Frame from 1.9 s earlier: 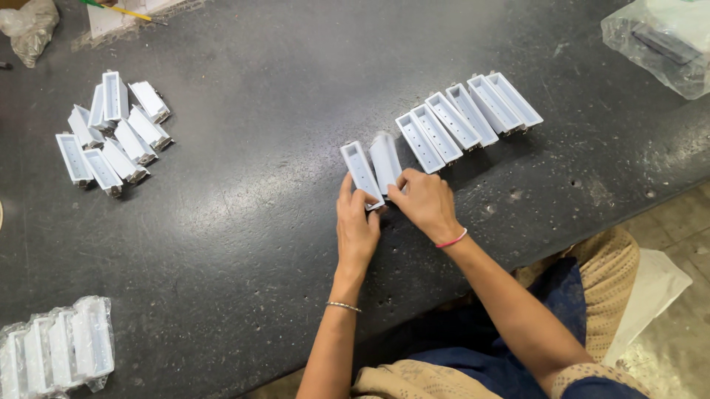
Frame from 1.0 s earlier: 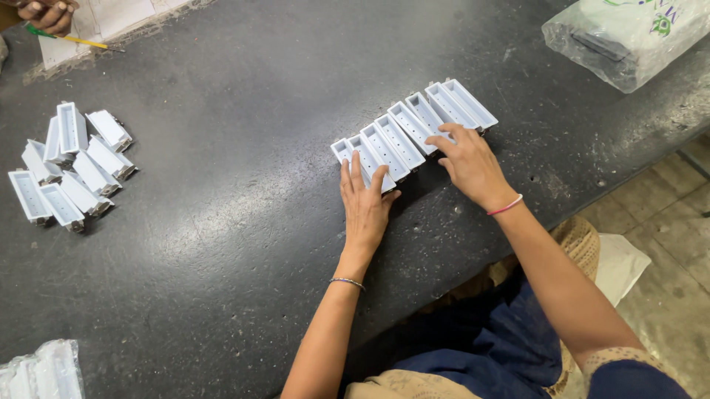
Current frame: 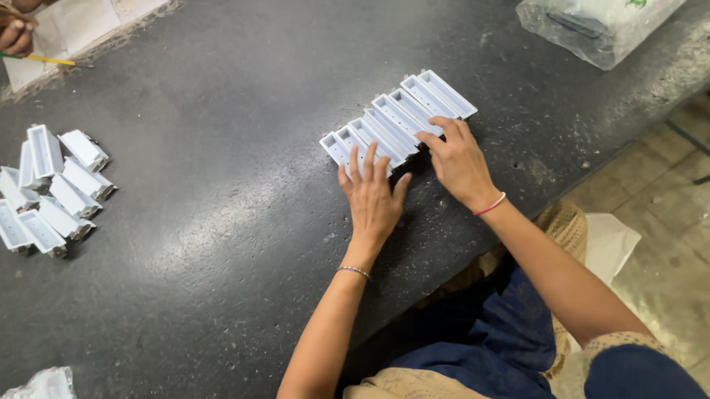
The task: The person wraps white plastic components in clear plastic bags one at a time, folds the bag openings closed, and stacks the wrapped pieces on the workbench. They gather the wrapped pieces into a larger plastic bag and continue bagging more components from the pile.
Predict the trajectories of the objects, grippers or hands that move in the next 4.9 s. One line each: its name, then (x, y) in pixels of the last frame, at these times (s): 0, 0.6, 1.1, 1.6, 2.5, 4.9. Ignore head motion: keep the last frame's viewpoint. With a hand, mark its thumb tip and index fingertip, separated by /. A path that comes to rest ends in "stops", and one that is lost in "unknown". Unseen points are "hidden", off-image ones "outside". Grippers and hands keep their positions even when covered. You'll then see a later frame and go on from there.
left hand: (409, 179)/(388, 161) (392, 180)/(383, 148) (377, 183)/(352, 149) (334, 189)/(312, 169) (330, 190)/(315, 172) (323, 196)/(313, 186)
right hand: (433, 150)/(421, 134) (410, 166)/(405, 158) (524, 161)/(529, 150) (534, 285)/(544, 273) (465, 295)/(469, 287) (582, 263)/(562, 257)

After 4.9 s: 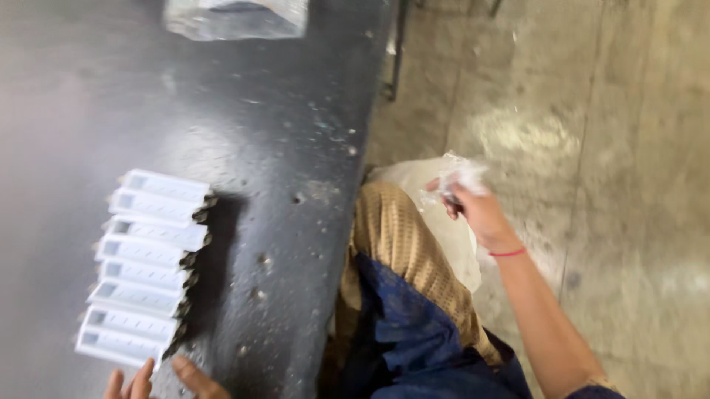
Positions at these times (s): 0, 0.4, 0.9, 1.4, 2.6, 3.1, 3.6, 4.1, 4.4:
crumpled clear plastic scrap: (461, 180) (399, 233) (415, 176) hidden hidden hidden hidden hidden hidden
large plastic bag with green and purple print: (236, 17) (236, 17) hidden hidden (231, 69) (225, 76) (237, 68) (233, 74) (229, 74)
left hand: (178, 352)/(154, 358) (311, 318)/(262, 298) (264, 325)/(244, 310) (268, 329)/(262, 319) (308, 303)/(304, 298) (307, 303)/(303, 297) (309, 300)/(305, 296) (322, 285)/(314, 273) (338, 169)/(313, 135)
right hand: (453, 190)/(438, 194) (390, 254)/(380, 270) (453, 197)/(450, 187) (396, 255)/(389, 246) (316, 66)/(297, 69) (278, 96)/(253, 83) (259, 55)/(263, 47) (271, 73)/(269, 58) (269, 79)/(263, 60)

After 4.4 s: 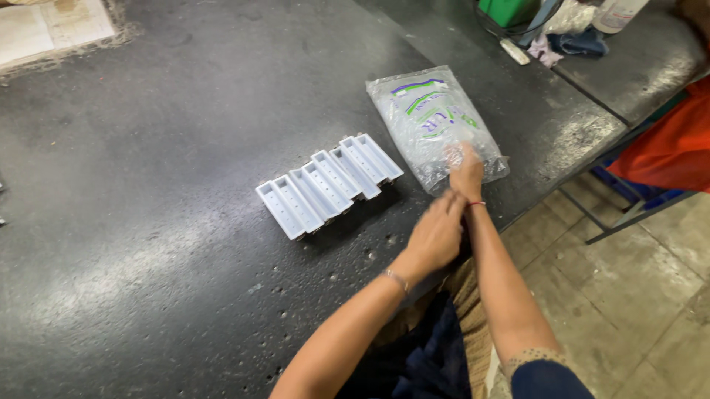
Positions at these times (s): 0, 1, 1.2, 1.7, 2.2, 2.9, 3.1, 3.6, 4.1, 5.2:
large plastic bag with green and purple print: (435, 126) (448, 123) (448, 123) (444, 129) (350, 178) stops
small clear plastic bag: hidden hidden hidden (443, 264) (363, 276) (295, 331) (309, 325) (300, 378) (308, 232) (237, 285)
left hand: (451, 226)/(456, 194) (433, 199)/(436, 170) (432, 199)/(441, 171) (436, 200)/(438, 176) (354, 246)/(354, 241) (269, 255)/(281, 272) (255, 267)/(260, 298) (299, 294)/(306, 296) (358, 331)/(361, 337) (231, 307)/(225, 297)
right hand: (446, 146)/(452, 135) (451, 173)/(451, 169) (450, 176)/(451, 175) (486, 211)/(476, 214) (369, 242)/(369, 242) (340, 275)/(344, 283) (364, 271)/(365, 284) (310, 366)/(288, 371) (283, 271)/(291, 207) (271, 318)/(252, 312)

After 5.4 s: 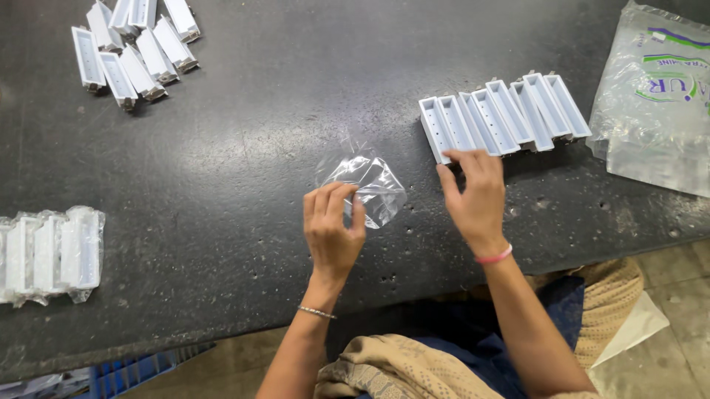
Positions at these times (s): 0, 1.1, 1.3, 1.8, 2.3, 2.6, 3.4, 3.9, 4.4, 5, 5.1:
white rectangular plastic component: (437, 131) (436, 210) (418, 195) (408, 193) (383, 199) (380, 205) (383, 245) (387, 239) (405, 239) (405, 265) (409, 258)
small clear plastic bag: (362, 186) (390, 186) (415, 190) (397, 196) (385, 199) (382, 206) (383, 241) (390, 238) (391, 231) (382, 252) (393, 241)
left hand: (356, 199)/(353, 188) (410, 211)/(414, 192) (434, 229)/(438, 211) (407, 247)/(402, 230) (421, 254)/(419, 240) (429, 246)/(427, 238) (413, 233)/(400, 217) (406, 212)/(402, 208) (348, 192)/(343, 178) (397, 200)/(394, 189) (363, 186)/(356, 167)
right hand: (435, 173)/(441, 162) (466, 230)/(464, 229) (453, 221)/(448, 219) (425, 221)/(423, 218) (413, 228)/(402, 211) (436, 258)/(405, 224) (430, 221)/(421, 216) (435, 223)/(426, 198) (418, 234)/(414, 215) (413, 258)/(407, 236) (421, 249)/(414, 229)

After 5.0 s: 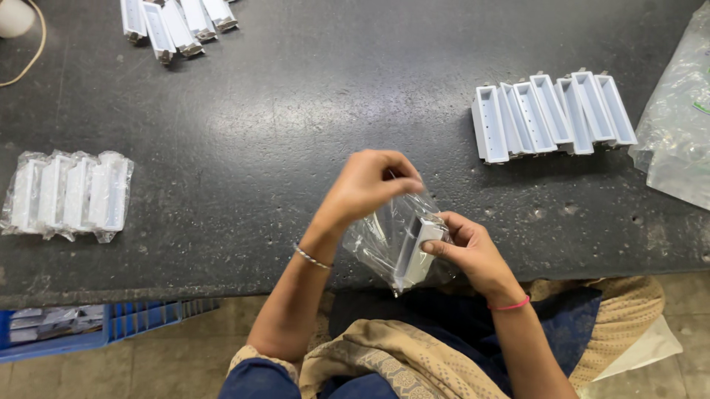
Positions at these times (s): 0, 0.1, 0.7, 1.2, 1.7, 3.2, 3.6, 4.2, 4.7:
white rectangular plastic component: (417, 252) (422, 245) (424, 242) (429, 233) (424, 249) (413, 216) stops
small clear plastic bag: (395, 237) (408, 227) (425, 224) (435, 219) (431, 233) (422, 212) stops
left hand: (417, 186)/(415, 176) (386, 167)/(380, 148) (430, 215)/(417, 211) (432, 229)/(429, 208) (438, 228)/(419, 183) (422, 220)/(414, 194) (414, 224)/(423, 193) (414, 222)/(431, 197) (414, 215)/(428, 192)
right hand: (425, 247)/(421, 225) (434, 239)/(429, 218) (443, 234)/(436, 215) (446, 234)/(439, 212) (440, 241)/(431, 219) (437, 213)/(433, 186) (436, 206)/(436, 179) (441, 205)/(442, 191) (438, 211)/(433, 203)

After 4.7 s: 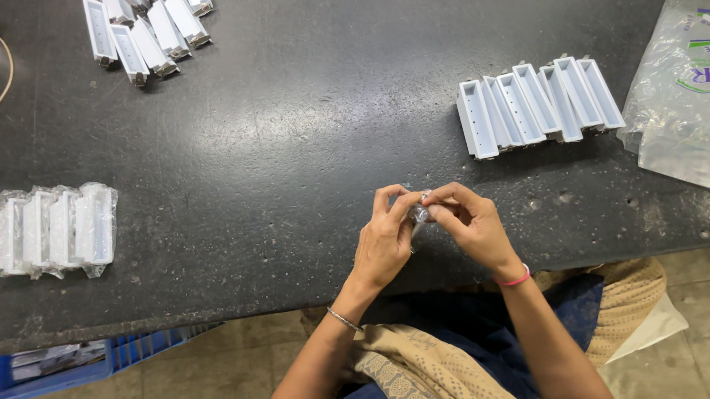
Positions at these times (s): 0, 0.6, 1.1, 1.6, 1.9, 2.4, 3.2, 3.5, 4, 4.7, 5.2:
white rectangular plastic component: (413, 218) (416, 222) (422, 220) (417, 220) (418, 220) (235, 186) (228, 201) stops
small clear plastic bag: (416, 215) (419, 220) (426, 218) (423, 217) (423, 216) (238, 180) (228, 198) stops
left hand: (409, 217)/(422, 193) (415, 224)/(421, 197) (423, 223)/(426, 201) (423, 229)/(418, 198) (421, 234)/(411, 197) (239, 193)/(228, 178) (299, 192)/(285, 174) (312, 196)/(301, 176) (481, 224)/(491, 205) (603, 196)/(608, 160) (609, 196)/(604, 157)
right hand: (433, 211)/(428, 203) (434, 205)/(427, 195) (440, 213)/(431, 200) (429, 218)/(429, 205) (427, 221)/(429, 192) (607, 192)/(610, 178) (627, 164)/(634, 157) (639, 154)/(645, 152) (621, 154)/(633, 156) (651, 156)/(649, 156) (663, 156)/(662, 153)

